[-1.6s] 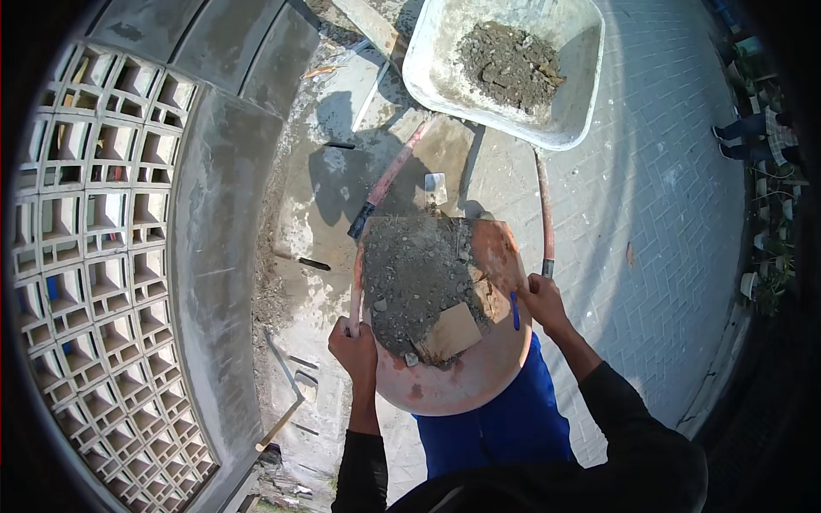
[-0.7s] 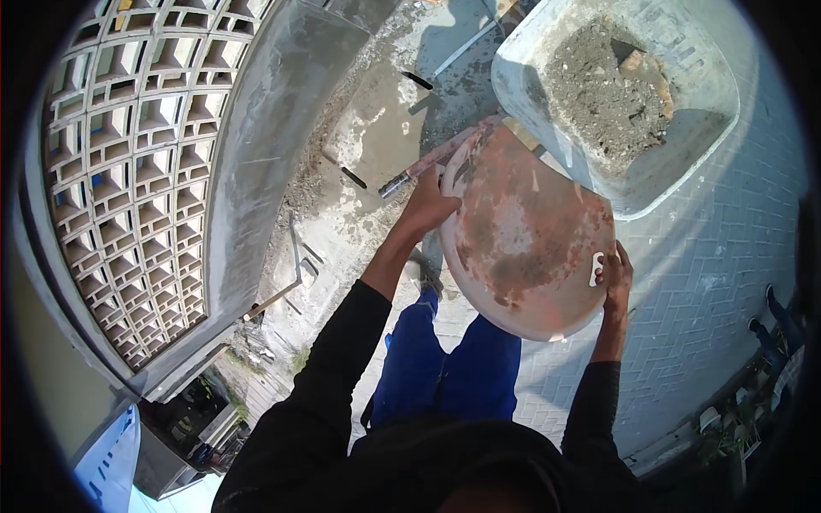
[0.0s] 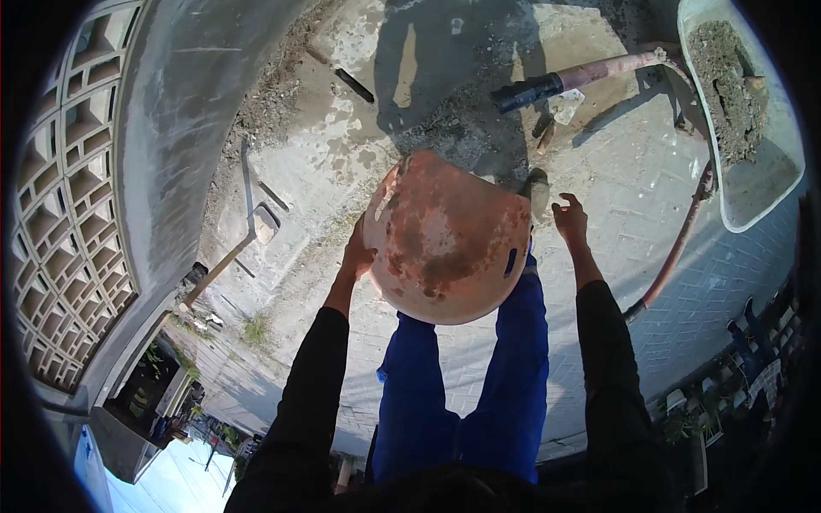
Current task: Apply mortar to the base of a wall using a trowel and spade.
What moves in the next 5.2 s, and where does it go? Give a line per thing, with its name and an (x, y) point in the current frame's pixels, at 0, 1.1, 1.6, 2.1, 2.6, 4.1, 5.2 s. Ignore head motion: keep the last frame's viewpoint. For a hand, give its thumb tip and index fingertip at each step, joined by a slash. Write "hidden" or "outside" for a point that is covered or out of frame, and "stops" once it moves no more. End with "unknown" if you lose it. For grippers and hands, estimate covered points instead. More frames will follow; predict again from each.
orange plastic scoop pan: (445, 240) (448, 203) stops
hoe with long wooden handle: (228, 259) (228, 259) (233, 253) (240, 284) (411, 270) (499, 117) (486, 120)
metal hand trowel: (561, 113) (318, 230) (255, 121) stops
left hand: (376, 250)/(367, 211) (310, 253)/(315, 256) (229, 261)/(227, 253) (241, 327)/(234, 319) (366, 375)/(351, 357) (442, 198)/(437, 182) (423, 209)/(422, 186)
right hand: (553, 204)/(562, 194) (435, 326)/(433, 315) (362, 322)/(365, 316) (319, 313)/(324, 308) (391, 255)/(399, 264) (484, 111)/(483, 118) (472, 116)/(469, 124)

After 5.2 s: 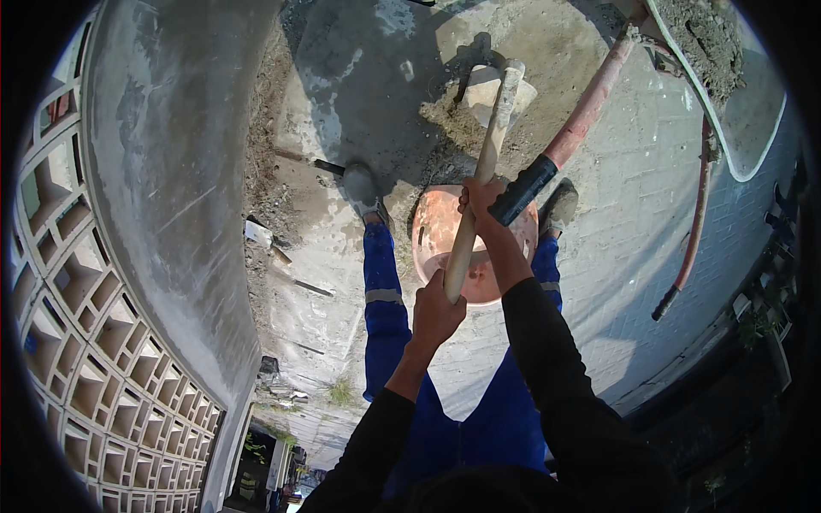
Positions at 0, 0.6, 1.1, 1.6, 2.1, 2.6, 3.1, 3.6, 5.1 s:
hoe with long wooden handle: (484, 176) (493, 194) (487, 204) (472, 194) (485, 186) (508, 165) (515, 166) (506, 180) (464, 257)
left hand: (461, 294)/(451, 271) (463, 313)/(453, 296) (464, 327)/(455, 315) (465, 311)/(454, 298) (464, 306)/(453, 290) (469, 297)/(457, 280) (473, 301)/(460, 282) (474, 316)/(462, 298) (466, 365)/(457, 359)
right hand: (468, 175)/(469, 185) (472, 197)/(477, 201) (467, 215)/(470, 220) (459, 206)/(463, 208) (467, 194)/(471, 198) (479, 189)/(484, 192) (485, 187)/(490, 191) (481, 204)/(486, 210) (450, 274)/(454, 276)

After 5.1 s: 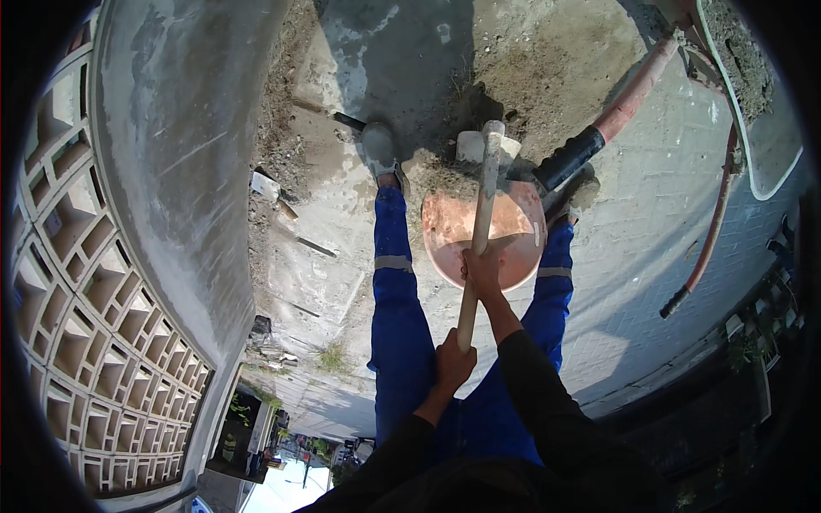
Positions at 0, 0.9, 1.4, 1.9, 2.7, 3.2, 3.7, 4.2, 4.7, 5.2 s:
hoe with long wooden handle: (481, 231) (531, 153) (522, 171) (517, 190) (478, 205) (488, 189) (536, 116) (476, 184) (517, 129) (516, 114)
left hand: (472, 343)/(463, 335) (486, 283)/(474, 268) (473, 294)/(462, 278) (463, 311)/(455, 295) (463, 316)/(454, 307) (469, 305)/(460, 294) (498, 233)/(489, 215) (445, 293)/(438, 283) (476, 245)/(467, 231) (474, 229)/(466, 216)
right hand: (465, 247)/(468, 249) (498, 178)/(502, 181) (496, 189)/(500, 193) (487, 208)/(492, 212) (467, 220)/(470, 222) (472, 206)/(476, 206) (522, 123)/(522, 132) (457, 192)/(461, 193) (496, 132)/(499, 141) (501, 125)/(503, 133)

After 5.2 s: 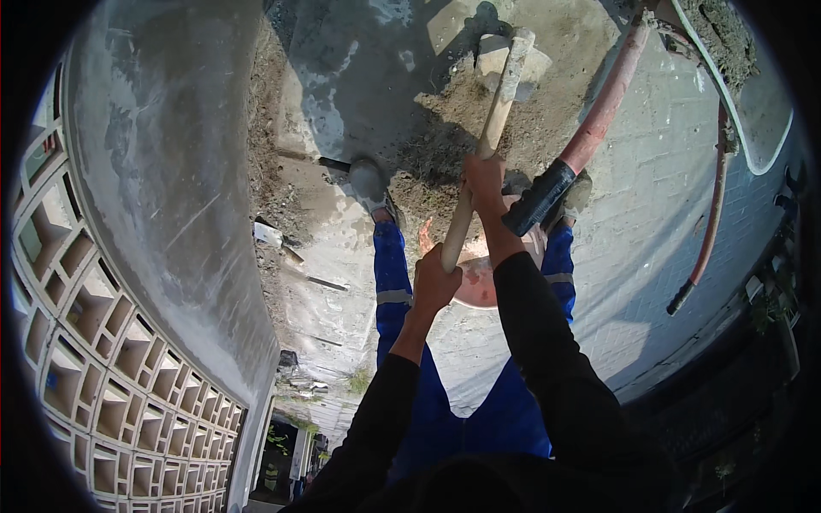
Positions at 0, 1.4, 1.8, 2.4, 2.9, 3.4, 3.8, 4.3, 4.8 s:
hoe with long wooden handle: (489, 144) (477, 195) (491, 113) (492, 197) (423, 293) (341, 369) (331, 361) (313, 365) (310, 371)
metal hand trowel: (272, 237) (272, 237) (272, 237) (272, 237) (272, 237) (272, 237) (272, 237) (342, 257) (406, 184)
left hand: (463, 264)/(454, 253) (463, 310)/(453, 300) (473, 236)/(458, 214) (518, 329)/(500, 320) (470, 379)/(469, 372) (352, 408)/(353, 407) (331, 413)/(331, 410) (324, 381)/(308, 374) (452, 305)/(433, 304)
right hand: (476, 156)/(478, 165) (473, 202)/(472, 206) (484, 106)/(483, 124) (490, 238)/(490, 243) (648, 235)/(647, 233) (493, 243)/(496, 235) (289, 261)/(281, 244) (367, 266)/(370, 257) (431, 208)/(442, 201)

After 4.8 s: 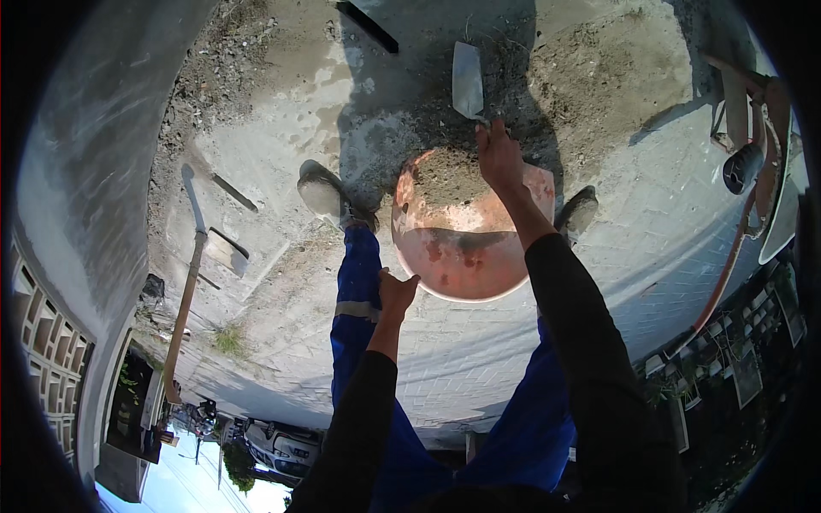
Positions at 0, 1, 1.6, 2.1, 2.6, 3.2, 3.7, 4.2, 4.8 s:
orange plastic scoop pan: (472, 224) (472, 267) (482, 248) (478, 241) (479, 241) (482, 238) (480, 241) (489, 237) (478, 243)
metal hand trowel: (468, 86) (439, 178) (542, 155) (567, 132) (582, 119) (571, 104) (510, 92) (553, 14) (512, 141)
left hand: (425, 275)/(396, 265) (440, 317)/(425, 308) (437, 292)/(422, 279) (426, 282)/(408, 262) (429, 283)/(414, 268) (424, 282)/(407, 269) (431, 281)/(406, 268) (438, 275)/(417, 261) (430, 278)/(408, 263)
right hand: (487, 131)/(499, 132) (463, 188)/(469, 201) (555, 201)/(559, 203) (575, 166)/(581, 154) (594, 166)/(601, 157) (586, 149)/(588, 135) (566, 115)/(553, 96) (576, 34)/(571, 17) (557, 177)/(552, 161)

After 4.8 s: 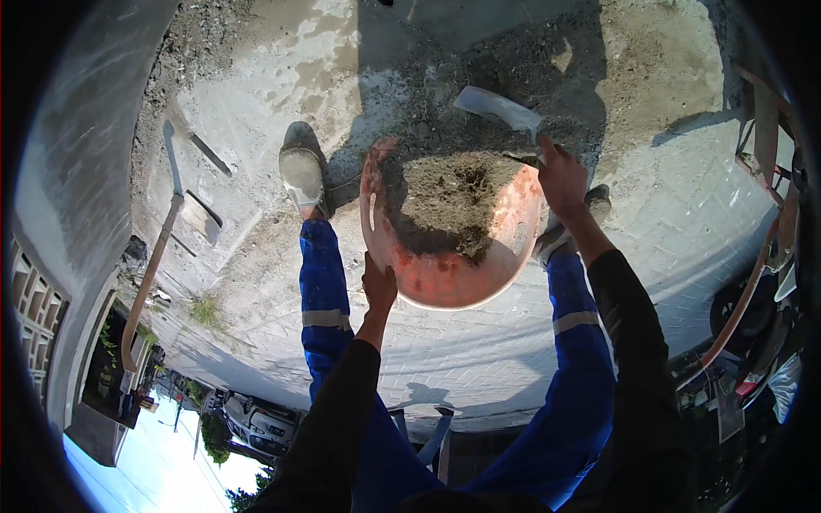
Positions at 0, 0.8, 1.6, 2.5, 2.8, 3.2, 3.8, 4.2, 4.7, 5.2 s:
orange plastic scoop pan: (449, 228) (455, 227) (446, 236) (420, 236) (430, 237) (421, 236) (422, 236) (432, 234) (430, 238) (412, 243)
metal hand trowel: (500, 110) (501, 65) (469, 173) (506, 171) (691, 98) (592, 79) (620, 56) (505, 114) (636, 126) (450, 201)
left hand: (393, 264)/(369, 245) (395, 259)/(379, 240) (377, 264)/(361, 241) (349, 258)/(333, 235) (364, 254)/(345, 232) (355, 259)/(336, 237) (352, 258)/(335, 238) (358, 254)/(346, 239) (355, 250)/(340, 232) (352, 252)/(338, 232)
right hand: (552, 158)/(547, 140) (521, 135)/(528, 116) (510, 210)/(509, 192) (538, 213)/(539, 197) (675, 121)/(674, 126) (600, 132)/(600, 118) (616, 93)/(620, 88) (517, 172)/(517, 155) (611, 168)/(616, 160) (506, 230)/(500, 211)

